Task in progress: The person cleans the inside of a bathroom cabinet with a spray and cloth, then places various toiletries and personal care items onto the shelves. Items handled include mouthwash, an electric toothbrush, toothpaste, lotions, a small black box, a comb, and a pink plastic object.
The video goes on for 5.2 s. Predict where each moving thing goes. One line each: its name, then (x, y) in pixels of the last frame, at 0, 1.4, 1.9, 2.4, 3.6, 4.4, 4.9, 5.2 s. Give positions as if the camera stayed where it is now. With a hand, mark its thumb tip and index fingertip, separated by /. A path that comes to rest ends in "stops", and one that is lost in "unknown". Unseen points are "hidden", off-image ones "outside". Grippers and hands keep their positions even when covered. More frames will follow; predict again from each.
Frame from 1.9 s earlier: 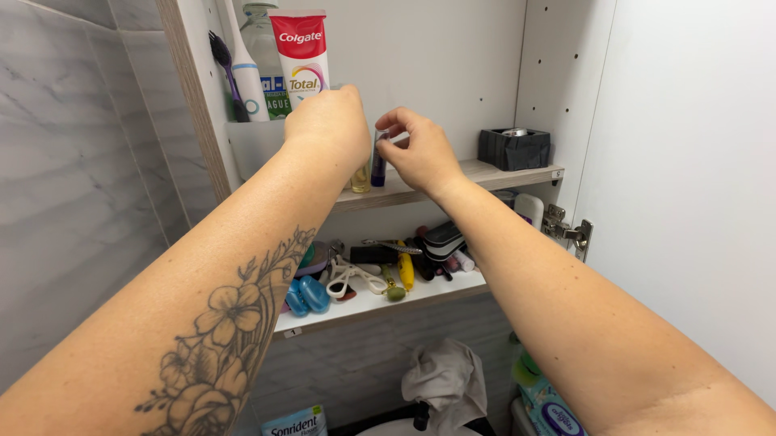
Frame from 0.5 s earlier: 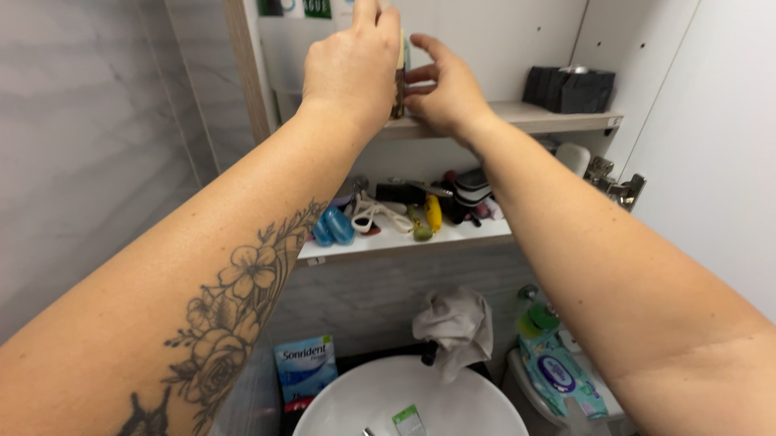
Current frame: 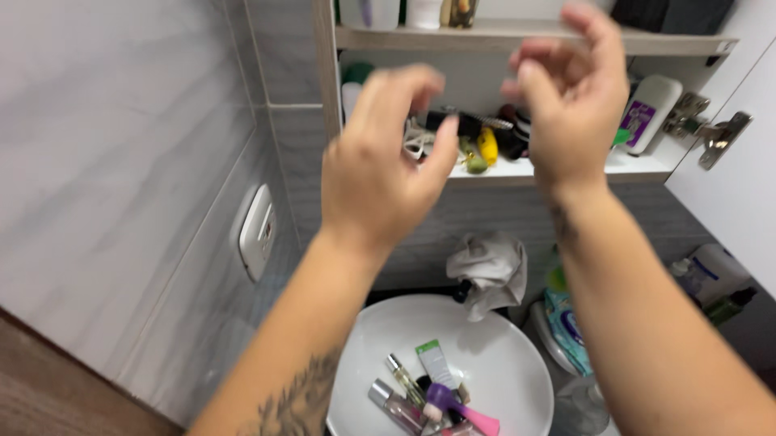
round blue cream tin: hidden outside hidden hidden (467, 249) (496, 230) (624, 17) outside
black comb: hidden (325, 433) hidden hidden (427, 245) (424, 259) (470, 138) (477, 139)
left hand: (448, 124)/(431, 92) outside unknown
right hand: (523, 76)/(559, 23) outside outside/(366, 433) outside/(370, 405) (463, 259)/(467, 221) (498, 240)/(498, 212) (601, 30)/outside outside

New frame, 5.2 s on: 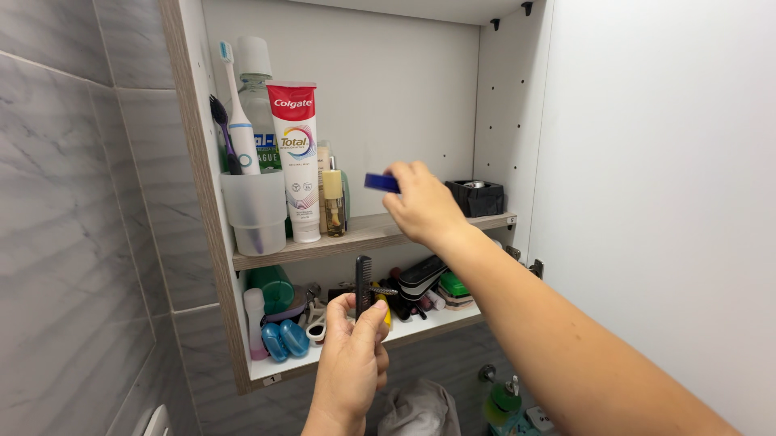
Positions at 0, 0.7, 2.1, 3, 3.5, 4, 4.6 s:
round blue cream tin: (384, 183) (367, 219) (375, 218) stops
black comb: (363, 297) (342, 312) outside outside outside outside outside
left hand: (379, 297)/(371, 304) (346, 305)/(349, 313) outside/(380, 430) outside outside outside outside
right hand: (390, 195)/(391, 175) (388, 228)/(374, 213) outside/(402, 418) outside outside outside outside

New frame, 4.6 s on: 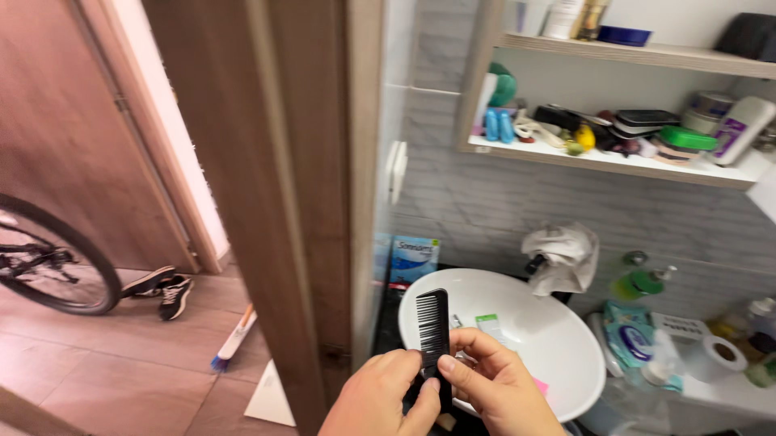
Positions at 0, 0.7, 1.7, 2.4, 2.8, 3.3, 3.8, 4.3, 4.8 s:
black comb: (434, 345) (186, 348) (191, 336) (177, 354) (192, 353) (172, 394) (361, 358) (585, 206) (663, 78)
left hand: (435, 387)/(424, 373) (167, 344)/(151, 356) (83, 411)/(61, 364) (192, 335)/(205, 345) (154, 358)/(158, 367) (154, 391)/(145, 326) (341, 379)/(341, 326) (564, 195)/(566, 173) (636, 136)/(648, 99)
right hand: (446, 365)/(439, 348) (187, 353)/(188, 343) (185, 339)/(197, 322) (163, 362)/(178, 333) (187, 363)/(198, 334) (168, 403)/(182, 366) (389, 366)/(397, 349) (593, 257)/(581, 211) (659, 98)/(661, 68)

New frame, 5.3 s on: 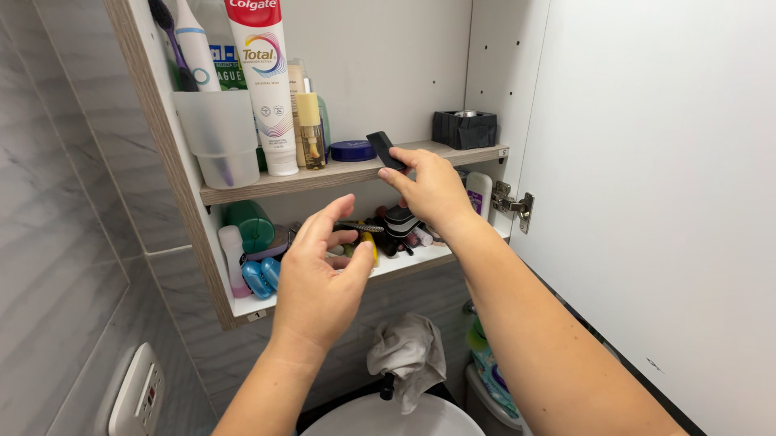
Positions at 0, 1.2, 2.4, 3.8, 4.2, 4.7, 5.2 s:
pink Nivea bottle with silver cap: hidden hidden outside (407, 250) (480, 79) (414, 98) (396, 110)
left hand: (367, 245)/(351, 197) (356, 263)/(346, 226) outside (386, 281)/(360, 241) (393, 189)/(381, 142) (353, 205)/(342, 164) (349, 213)/(341, 165)
right hand: (381, 174)/(393, 150) (389, 157)/(384, 148) outside (380, 283)/(393, 258) (440, 80)/(453, 77) (397, 115)/(433, 81) (381, 126)/(410, 97)

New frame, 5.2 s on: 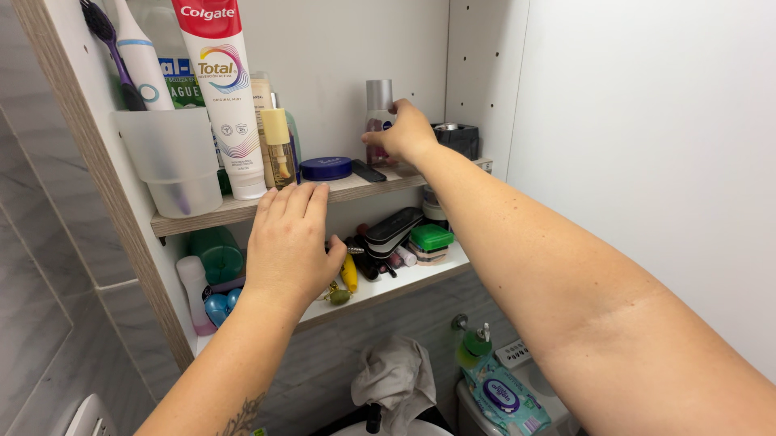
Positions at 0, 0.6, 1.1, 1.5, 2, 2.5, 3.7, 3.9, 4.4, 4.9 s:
purple and pink facial brush: outside outside outside outside outside outside (450, 84) (422, 90) (404, 118) (399, 116)
left hand: (332, 237)/(322, 186) (332, 238)/(322, 186) (329, 236)/(320, 183) (367, 353)/(359, 321) outside outside (366, 197)/(351, 163) (352, 209)/(338, 177) (345, 219)/(332, 192) (342, 221)/(333, 194)
right hand: (364, 140)/(394, 110) (360, 139)/(388, 109) (354, 104)/(388, 77) (358, 321)/(365, 304) outside outside (431, 94)/(447, 67) (408, 101)/(428, 70) (394, 127)/(415, 104) (392, 128)/(408, 103)

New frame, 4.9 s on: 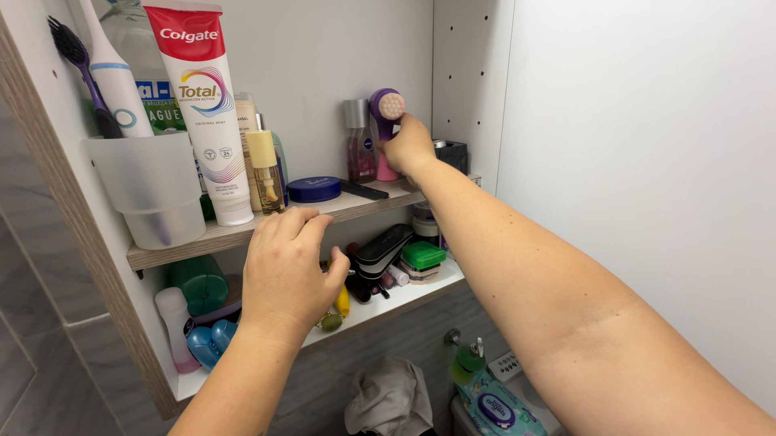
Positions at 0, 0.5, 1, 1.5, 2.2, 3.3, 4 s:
purple and pink facial brush: (387, 134) (385, 133) (384, 131) (379, 149) (379, 149) outside outside
left hand: (336, 250)/(325, 222) (334, 252)/(325, 223) (332, 255)/(323, 227) (332, 280)/(330, 257) outside outside outside
right hand: (380, 146)/(395, 120) (392, 153)/(391, 128) (389, 151)/(392, 134) (388, 223)/(392, 199) outside outside outside

